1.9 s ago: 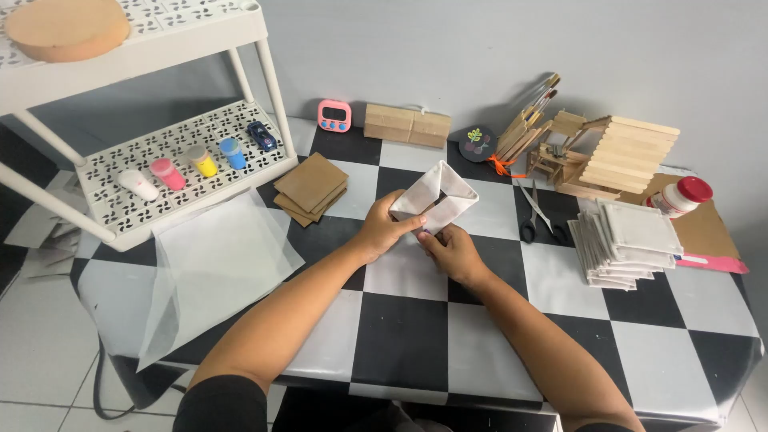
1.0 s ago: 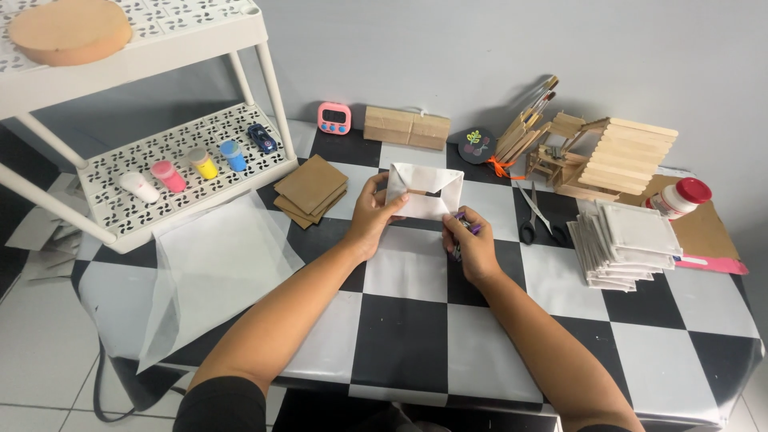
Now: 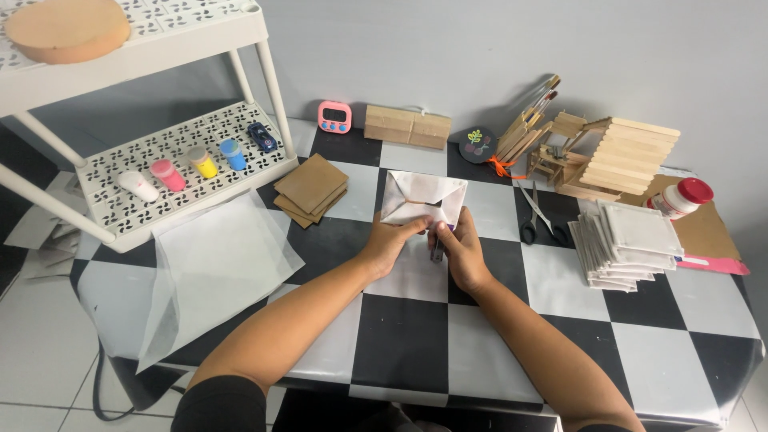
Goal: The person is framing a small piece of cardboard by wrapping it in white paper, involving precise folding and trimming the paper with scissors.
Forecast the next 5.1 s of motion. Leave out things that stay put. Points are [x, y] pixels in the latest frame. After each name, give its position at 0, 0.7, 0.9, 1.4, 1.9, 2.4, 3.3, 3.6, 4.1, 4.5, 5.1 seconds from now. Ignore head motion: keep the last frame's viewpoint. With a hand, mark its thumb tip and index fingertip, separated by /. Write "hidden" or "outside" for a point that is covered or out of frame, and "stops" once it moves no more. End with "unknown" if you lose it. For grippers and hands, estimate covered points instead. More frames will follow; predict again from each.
white paper-wrapped card: [424, 200] [426, 200] [425, 190] [421, 174] [415, 173] [419, 214] [442, 197] [422, 201] [420, 208] [426, 196] [425, 210]
purple and white stapler: [437, 246] [441, 250] [454, 222] [468, 216] [486, 226] stops
left hand: [436, 221]/[423, 210] [430, 215]/[417, 215] [417, 204]/[406, 205] [414, 213]/[413, 194] [406, 214]/[403, 206] [392, 191]/[386, 182] [415, 209]/[401, 185] [392, 199]/[383, 179] [394, 192]/[395, 185] [406, 199]/[390, 174] [400, 196]/[404, 190]
right hand: [439, 219]/[441, 214] [438, 218]/[442, 213] [430, 224]/[450, 209] [463, 212]/[462, 192] [473, 209]/[465, 198] [473, 200]/[466, 193] [433, 220]/[430, 213] [452, 213]/[441, 211] [446, 221]/[450, 200] [451, 217]/[457, 210] [463, 207]/[471, 198]

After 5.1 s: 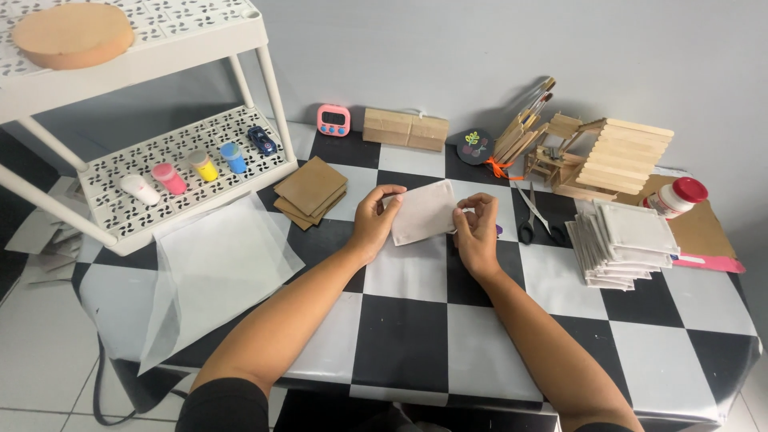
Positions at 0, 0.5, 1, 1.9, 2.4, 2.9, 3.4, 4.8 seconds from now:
white paper-wrapped card: [424, 212] [423, 208] [477, 202] [643, 226] [644, 220] [655, 219] [656, 231] [656, 231]
brown cardboard piece: [310, 185] [310, 185] [310, 185] [310, 185] [310, 185] [310, 185] [310, 185] [336, 190]
left hand: [398, 198]/[402, 192] [399, 199]/[392, 183] [438, 203]/[441, 188] [623, 236]/[623, 224] [620, 232]/[618, 222] [620, 227]/[625, 214] [612, 226]/[622, 194] [347, 206]/[333, 178]
right hand: [461, 209]/[469, 200] [454, 215]/[455, 204] [517, 194]/[512, 190] [653, 222]/[664, 218] [655, 211]/[662, 207] [678, 211]/[682, 206] [742, 207]/[742, 207] [407, 229]/[399, 220]

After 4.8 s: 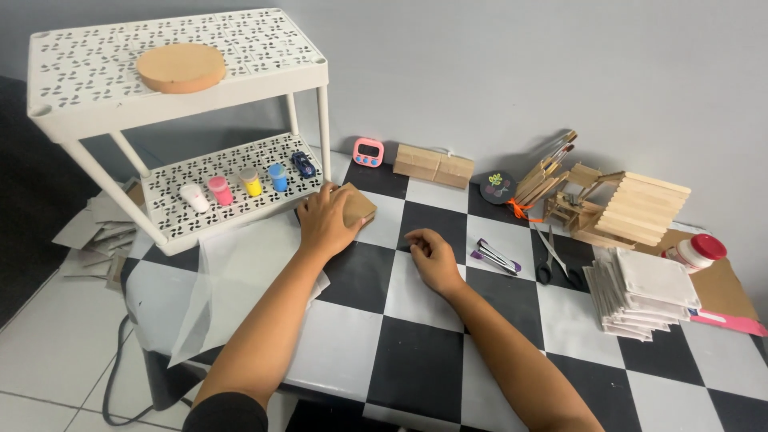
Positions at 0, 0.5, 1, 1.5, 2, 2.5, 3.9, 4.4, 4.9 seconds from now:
brown cardboard piece: [350, 208] [392, 223] [407, 211] [409, 212] [384, 223] [408, 242] [412, 203] [406, 216] [419, 228]
left hand: [360, 222]/[349, 195] [388, 251]/[400, 214] [377, 226]/[373, 190] [379, 230]/[380, 192] [358, 201]/[354, 191] [399, 250]/[401, 202] [379, 222]/[374, 191] [381, 222]/[382, 199] [383, 238]/[398, 221]
right hand: [414, 248]/[408, 239] [413, 233]/[415, 214] [425, 225]/[444, 210] [435, 220]/[441, 211] [411, 230]/[412, 223] [408, 236]/[416, 202] [432, 221]/[438, 212] [430, 215]/[431, 205] [443, 215]/[442, 217]

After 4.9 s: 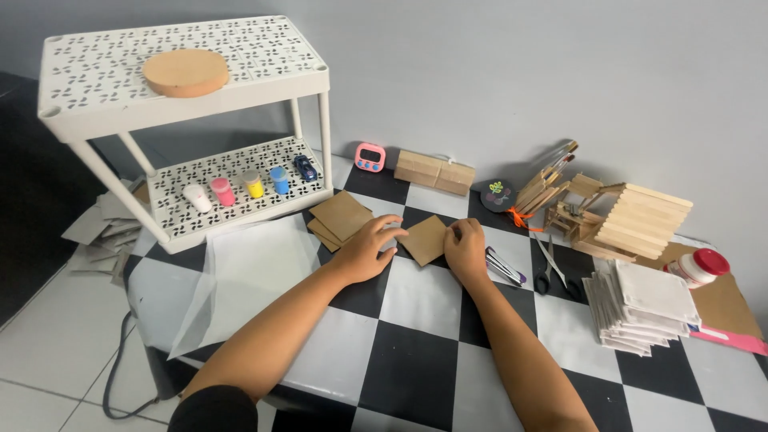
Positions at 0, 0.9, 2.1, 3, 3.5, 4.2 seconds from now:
brown cardboard piece: [426, 240] [392, 234] stops
white paper sheet: [258, 271] [256, 274] [413, 261] [345, 182] [335, 184] [337, 188]
left hand: [391, 248]/[406, 232] [248, 257]/[246, 238] [391, 223]/[385, 198] [299, 171]/[289, 164] [291, 177]/[288, 172] [290, 172]/[289, 170]
right hand: [452, 229]/[450, 230] [309, 286]/[325, 286] [465, 231]/[459, 223] [411, 231]/[418, 213] [381, 212]/[383, 204] [404, 189]/[404, 193]

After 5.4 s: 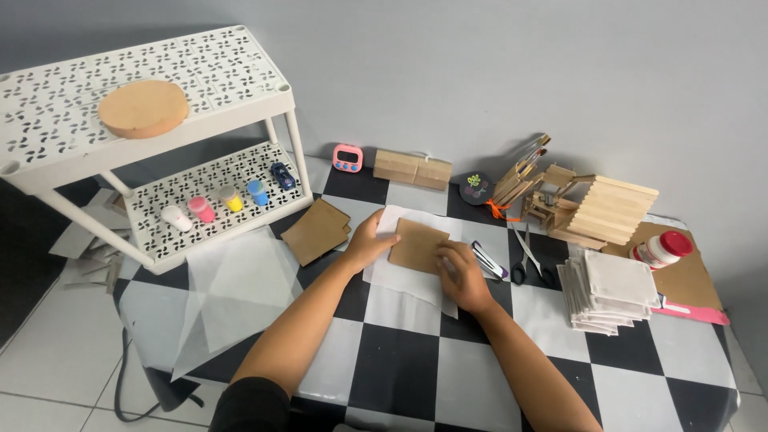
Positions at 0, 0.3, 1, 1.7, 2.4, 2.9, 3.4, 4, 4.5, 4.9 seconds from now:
brown cardboard piece: [419, 246] [424, 248] [431, 253] [411, 290] [430, 246] [427, 243] [451, 253] [455, 271] [450, 267] [468, 270]
white paper sheet: [414, 259] [421, 257] [416, 261] [410, 293] [423, 256] [419, 250] [422, 249] [426, 252] [419, 241] [422, 250]
left hand: [402, 238]/[393, 211] [411, 249]/[401, 213] [410, 248]/[404, 204] [406, 277]/[421, 234] [396, 241]/[397, 234] [408, 241]/[402, 228] [411, 235]/[409, 229] [411, 241]/[409, 225] [401, 236]/[393, 213] [411, 239]/[409, 224]
right hand: [440, 261]/[436, 255] [447, 257]/[450, 239] [445, 264]/[445, 247] [439, 261]/[439, 250] [435, 254]/[443, 250] [442, 247]/[447, 248] [445, 253]/[450, 251] [455, 251]/[457, 253] [521, 255]/[528, 257] [465, 261]/[463, 250]

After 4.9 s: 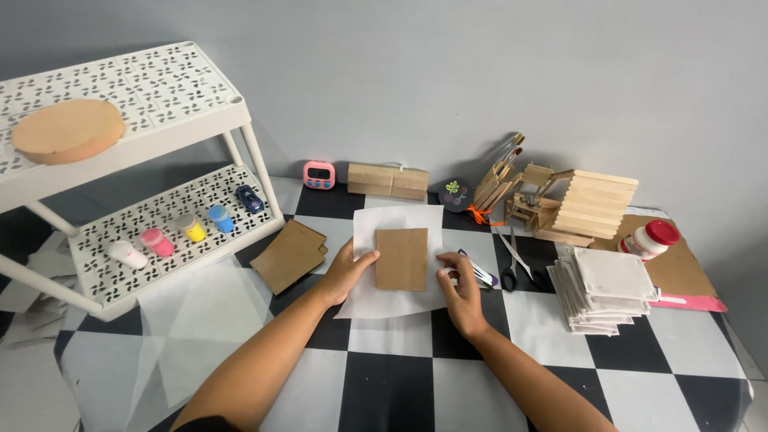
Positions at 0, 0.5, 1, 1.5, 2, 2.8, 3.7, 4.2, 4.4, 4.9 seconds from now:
brown cardboard piece: [401, 259] [406, 270] [401, 261] [391, 255] [390, 262] [384, 253] [392, 265] [389, 266] stops
white paper sheet: [396, 262] [400, 270] [397, 264] [389, 259] [384, 268] [384, 257] [388, 267] [388, 269] [388, 271] [389, 275]
black-handled scissors: [517, 259] [517, 259] [517, 259] [510, 251] [510, 262] [489, 238] [438, 251] [457, 261] [468, 274] [470, 278]
left hand: [383, 251]/[381, 237] [386, 260]/[387, 245] [379, 257]/[377, 234] [371, 254]/[361, 222] [369, 256]/[377, 232] [374, 265]/[377, 239] [384, 276]/[382, 242] stops
right hand: [441, 269]/[438, 258] [426, 278]/[433, 275] [443, 271]/[439, 264] [514, 276]/[518, 267] [512, 286]/[524, 279] [478, 250]/[494, 229] [436, 276]/[437, 256] [457, 292]/[458, 257] [478, 302]/[473, 280] [481, 303]/[476, 290]

